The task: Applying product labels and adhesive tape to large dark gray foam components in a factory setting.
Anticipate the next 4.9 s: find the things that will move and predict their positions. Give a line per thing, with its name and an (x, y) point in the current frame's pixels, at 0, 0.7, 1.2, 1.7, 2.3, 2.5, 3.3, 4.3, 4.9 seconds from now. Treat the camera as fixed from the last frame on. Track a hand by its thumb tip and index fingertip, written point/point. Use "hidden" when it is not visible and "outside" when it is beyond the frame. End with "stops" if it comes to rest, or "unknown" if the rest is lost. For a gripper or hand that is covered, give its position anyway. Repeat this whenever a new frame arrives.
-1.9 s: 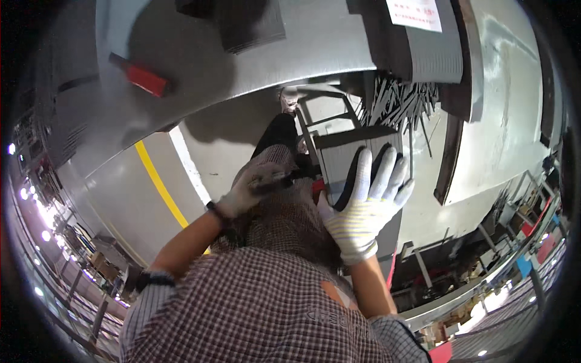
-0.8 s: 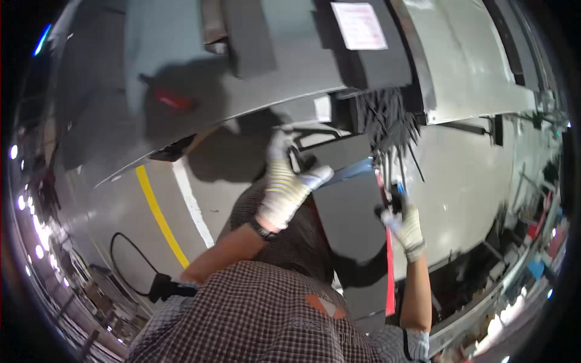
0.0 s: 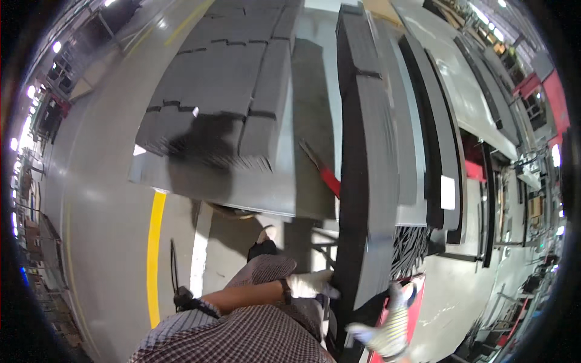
red-handled knife: (325, 172) (319, 166) (316, 161) (420, 233) (459, 190) (458, 175) (447, 131) (440, 129) (438, 119)
black tape roll with blue core: (407, 292) (319, 100) (171, 101) stops
taped bundle of gray foam strips: (365, 172) (265, 94) (360, 94) stops
long rusty metal bar: (389, 107) (389, 107) (389, 107) (389, 107) (378, 96) (383, 94) (395, 81) (398, 90) (392, 107)
narrow stack of gray foam strips: (404, 127) (404, 127) (404, 127) (404, 127) (389, 116) (395, 114) (403, 94) (408, 104) (401, 121)
left hand: (338, 279)/(345, 262) (305, 224)/(325, 222) (321, 257)/(329, 252) (395, 221)/(398, 214) (385, 128)/(365, 102) (389, 127)/(369, 101) (400, 121)/(381, 94) (395, 123)/(386, 98) (394, 114)/(387, 94)
right hand: (354, 326)/(394, 287) (271, 117)/(269, 97) (328, 172)/(332, 150) (423, 242)/(437, 221) (452, 191)/(458, 186) (452, 176)/(457, 169) (439, 130)/(445, 126) (440, 132)/(443, 136) (439, 126)/(441, 127)

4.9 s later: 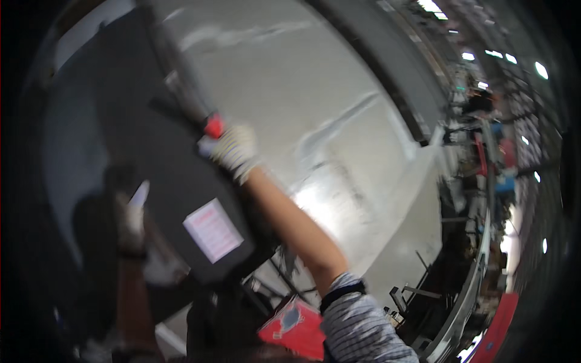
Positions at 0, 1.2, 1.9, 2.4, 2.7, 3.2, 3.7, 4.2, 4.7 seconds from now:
red-handled knife: (209, 121) (339, 209) (340, 217) (338, 220) (337, 220) (340, 221) (341, 221) stops
long rusty metal bar: (127, 200) (174, 255) stops
narrow stack of gray foam strips: (154, 191) (204, 241) (205, 243) (202, 242) (201, 242) (199, 240) (198, 240) (195, 240) (192, 240)
left hand: (144, 186)/(123, 166) (232, 312)/(233, 295) (239, 309)/(241, 291) (243, 307)/(244, 288) (244, 305)/(246, 287) (249, 302)/(250, 284) (253, 301)/(254, 281) (254, 298)/(256, 279) (257, 296)/(260, 277)
right hand: (207, 143)/(217, 132) (323, 214)/(316, 209) (327, 219)/(319, 215) (325, 221)/(319, 219) (324, 221)/(317, 219) (327, 223)/(320, 221) (328, 225)/(319, 221) (328, 225)/(321, 225) (331, 226)/(321, 226)

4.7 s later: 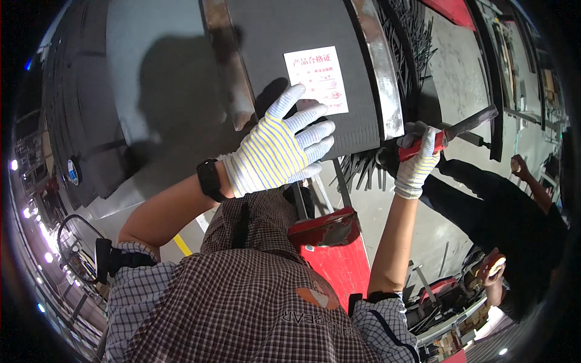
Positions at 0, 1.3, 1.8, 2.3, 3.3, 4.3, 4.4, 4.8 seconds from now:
red-handled knife: (446, 136) (454, 155) (443, 184) (378, 191) (369, 130) (355, 156) (356, 161) (372, 183)
narrow stack of gray foam strips: (261, 65) (268, 58) (284, 32) (277, 38) (273, 32) stops
left hand: (309, 167)/(326, 142) (320, 106)/(338, 84) (336, 139)/(355, 131) (336, 136)/(350, 127) (372, 61)/(372, 12) (345, 66)/(350, 13) (338, 63)/(345, 13) (371, 80)/(376, 20)
right hand: (431, 129)/(418, 125) (394, 156)/(386, 151) (309, 181)/(289, 176) (379, 222)/(390, 199) (372, 159)/(382, 130) (339, 190)/(367, 158) (342, 191)/(370, 161) (354, 255)/(375, 246)

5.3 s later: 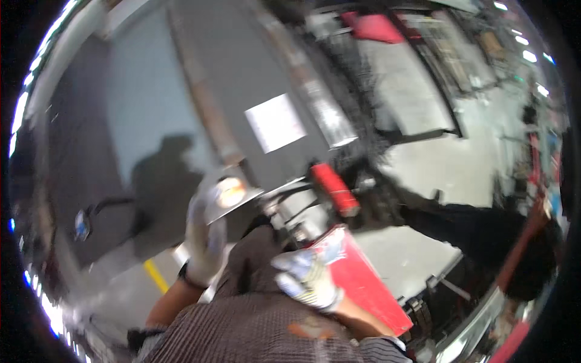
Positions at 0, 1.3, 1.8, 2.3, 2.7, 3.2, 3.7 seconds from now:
red apple half: (230, 191) (230, 191) (230, 191) (230, 191) (227, 192) (224, 195) (221, 258)
striped white work glove: hidden (335, 303) (340, 283) (367, 256) (367, 254) (325, 265) (323, 264)
left hand: (218, 223)/(216, 195) (363, 306)/(374, 269) (335, 266)/(363, 263) (323, 297)/(338, 282) (242, 194)/(207, 194) (232, 203)/(225, 184) (194, 269)/(236, 235)
right hand: (277, 279)/(276, 261) (380, 253)/(364, 258) (397, 225)/(385, 228) (411, 213)/(398, 218) (386, 230)/(376, 245) (338, 248)/(331, 259) (334, 248)/(328, 253)

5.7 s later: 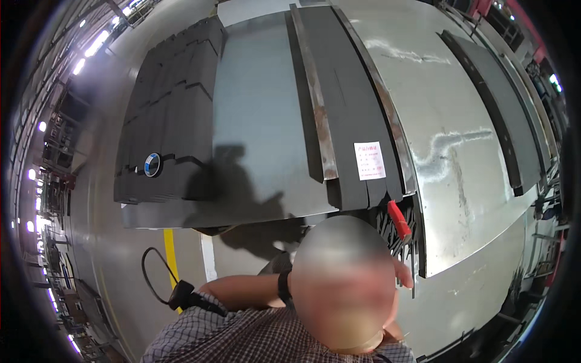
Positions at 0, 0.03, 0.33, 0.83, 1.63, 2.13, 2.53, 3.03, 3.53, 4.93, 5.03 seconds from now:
red-handled knife: (398, 218) (398, 218) (398, 218) (398, 217) (390, 208) (386, 231) (377, 215) (367, 220) (366, 220) (398, 161) (400, 159)
red apple half: (350, 322) (342, 325) (336, 275) (390, 140) (393, 133) (387, 133) (385, 128) (377, 125) (383, 126) (363, 133) (350, 139)
striped white work glove: hidden hidden (251, 194) (264, 181) stops
left hand: (296, 348)/(407, 297) (298, 341)/(404, 290) (305, 300)/(371, 243) (376, 139)/(386, 120) (382, 131)/(392, 127) (376, 128)/(387, 126) (374, 126)/(387, 123) (370, 124)/(383, 121) (373, 123)/(385, 120) (339, 129)/(386, 122) (316, 134)/(379, 128)
right hand: (301, 232)/(294, 222) (295, 229)/(288, 220) (273, 203)/(274, 195) (412, 251)/(403, 247) (389, 226)/(393, 216) (386, 240)/(387, 240) (377, 228)/(375, 229) (373, 229)/(370, 231) (369, 227)/(371, 227) (371, 176)/(382, 170) (375, 171)/(385, 167)

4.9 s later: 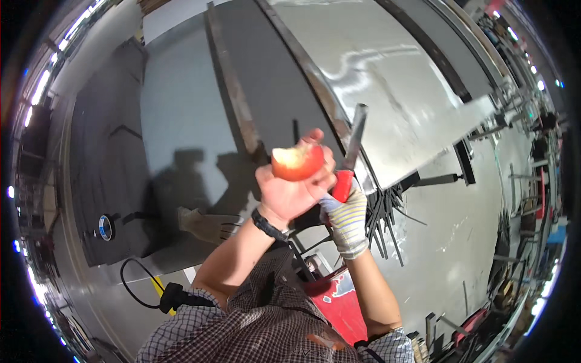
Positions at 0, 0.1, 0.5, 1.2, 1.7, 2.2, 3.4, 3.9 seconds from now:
red-handled knife: (348, 166) (351, 162) (356, 135) (237, 165) stops
red apple half: (298, 162) (283, 176) (214, 264) (182, 279) (194, 251) (189, 211) (213, 205) (213, 205)
striped white work glove: (209, 226) (209, 226) (209, 226) (186, 211) (234, 236) (217, 234) (277, 252) (302, 288)
left hand: (268, 164)/(325, 136) (244, 178)/(316, 147) (187, 275)/(282, 233) (171, 303)/(197, 238) (181, 268)/(205, 214) (188, 221)/(182, 191) (285, 269)/(283, 264) (295, 293)/(296, 297)
right hand: (321, 189)/(332, 180) (325, 182)/(335, 174) (338, 159)/(351, 145) (218, 201)/(212, 181) (246, 252)/(237, 239) (219, 226)/(216, 219) (290, 271)/(292, 267) (294, 287)/(301, 283)

